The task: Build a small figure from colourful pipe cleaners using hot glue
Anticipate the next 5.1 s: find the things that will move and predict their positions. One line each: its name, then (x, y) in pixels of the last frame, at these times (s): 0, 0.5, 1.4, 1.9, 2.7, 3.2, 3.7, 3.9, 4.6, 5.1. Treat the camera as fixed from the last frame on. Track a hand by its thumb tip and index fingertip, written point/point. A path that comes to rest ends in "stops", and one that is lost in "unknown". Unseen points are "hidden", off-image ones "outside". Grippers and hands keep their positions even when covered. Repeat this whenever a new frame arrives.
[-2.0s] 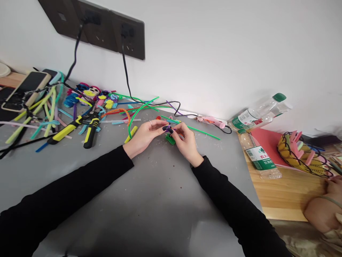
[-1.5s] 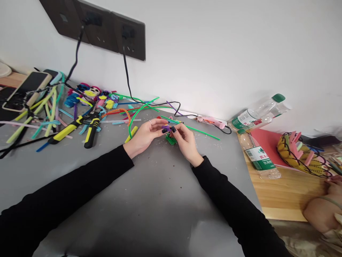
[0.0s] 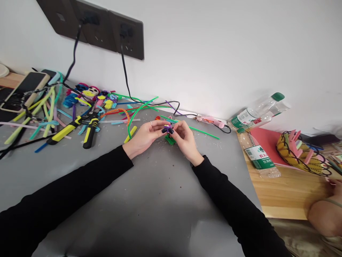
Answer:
right hand: (170, 130)/(174, 131) (173, 128)/(173, 132) (169, 131)/(171, 134) (169, 131)/(174, 131) (170, 129)/(169, 124) (169, 128)/(172, 125) (170, 129)/(170, 126) (168, 130)/(170, 126) (165, 133)/(170, 126) (167, 132)/(170, 123)

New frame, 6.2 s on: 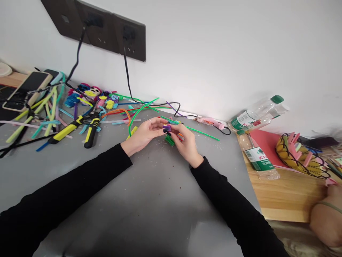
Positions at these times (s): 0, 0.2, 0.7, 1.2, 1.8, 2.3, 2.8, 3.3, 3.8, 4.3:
pink hot glue gun: (211, 122) (211, 122) (210, 122) (221, 117) (202, 118) (199, 122) (196, 125) (195, 126) (194, 127) (193, 128)
right hand: (170, 132)/(167, 129) (170, 132)/(168, 132) (216, 122)/(217, 123) (218, 127)/(224, 126) (193, 124)/(202, 131) (191, 128)/(203, 134) (192, 132)/(203, 136) (192, 134)/(203, 138) (192, 136)/(202, 139) (192, 137)/(202, 139)

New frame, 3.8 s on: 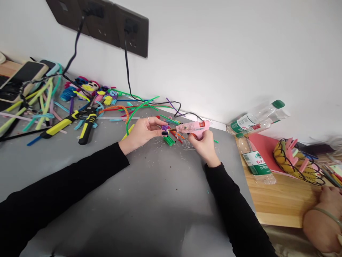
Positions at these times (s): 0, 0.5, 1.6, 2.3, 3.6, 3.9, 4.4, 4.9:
pink hot glue gun: (193, 128) (192, 129) (193, 129) (192, 129) (216, 125) (215, 126) stops
right hand: (191, 137)/(201, 140) (190, 138)/(200, 141) (191, 138)/(200, 140) (191, 138)/(201, 141) (216, 124)/(225, 124) (205, 120)/(212, 117) (172, 139)/(172, 130) (173, 138)/(172, 134)

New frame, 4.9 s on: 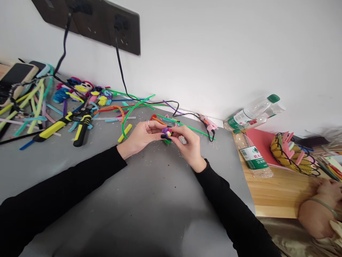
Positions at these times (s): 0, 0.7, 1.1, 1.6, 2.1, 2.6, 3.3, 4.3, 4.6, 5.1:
small purple pipe cleaner figure: (167, 133) (166, 133) (166, 131) (167, 131) (167, 131) (166, 132) (166, 131) (166, 131) (165, 129) (158, 123)
left hand: (168, 137)/(166, 130) (169, 135)/(165, 130) (168, 136)/(167, 128) (167, 136)/(167, 129) (168, 135)/(166, 129) (168, 134)/(166, 129) (168, 135)/(166, 129) (167, 135)/(166, 128) (166, 135)/(168, 121) (158, 129)/(160, 113)
right hand: (169, 136)/(168, 133) (171, 136)/(168, 133) (171, 136)/(168, 132) (171, 135)/(168, 133) (171, 135)/(168, 133) (171, 135)/(168, 134) (170, 135)/(168, 135) (171, 137)/(171, 127) (174, 137)/(172, 131) (166, 142)/(164, 138)

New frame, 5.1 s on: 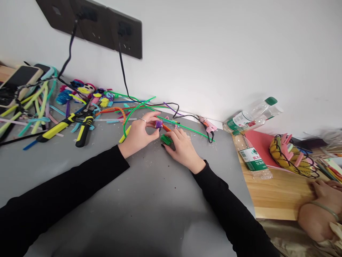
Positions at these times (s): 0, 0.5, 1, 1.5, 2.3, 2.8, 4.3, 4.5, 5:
small purple pipe cleaner figure: (159, 124) (160, 126) (163, 129) (163, 129) (162, 128) (160, 123) (164, 130) stops
folded green pipe cleaner piece: (167, 141) (172, 131) (171, 132) (170, 132) (171, 132) (171, 132) (166, 155) stops
left hand: (159, 131)/(161, 114) (160, 133)/(163, 116) (160, 136)/(166, 120) (160, 135)/(167, 120) (160, 134)/(166, 119) (162, 126)/(160, 117) (168, 133)/(167, 127) (168, 135)/(168, 129) (170, 135)/(167, 130)
right hand: (166, 143)/(165, 139) (176, 134)/(172, 130) (175, 134)/(171, 132) (174, 134)/(171, 133) (176, 135)/(173, 132) (176, 135)/(175, 133) (172, 137)/(171, 130) (171, 137)/(169, 131) (171, 137)/(168, 134)

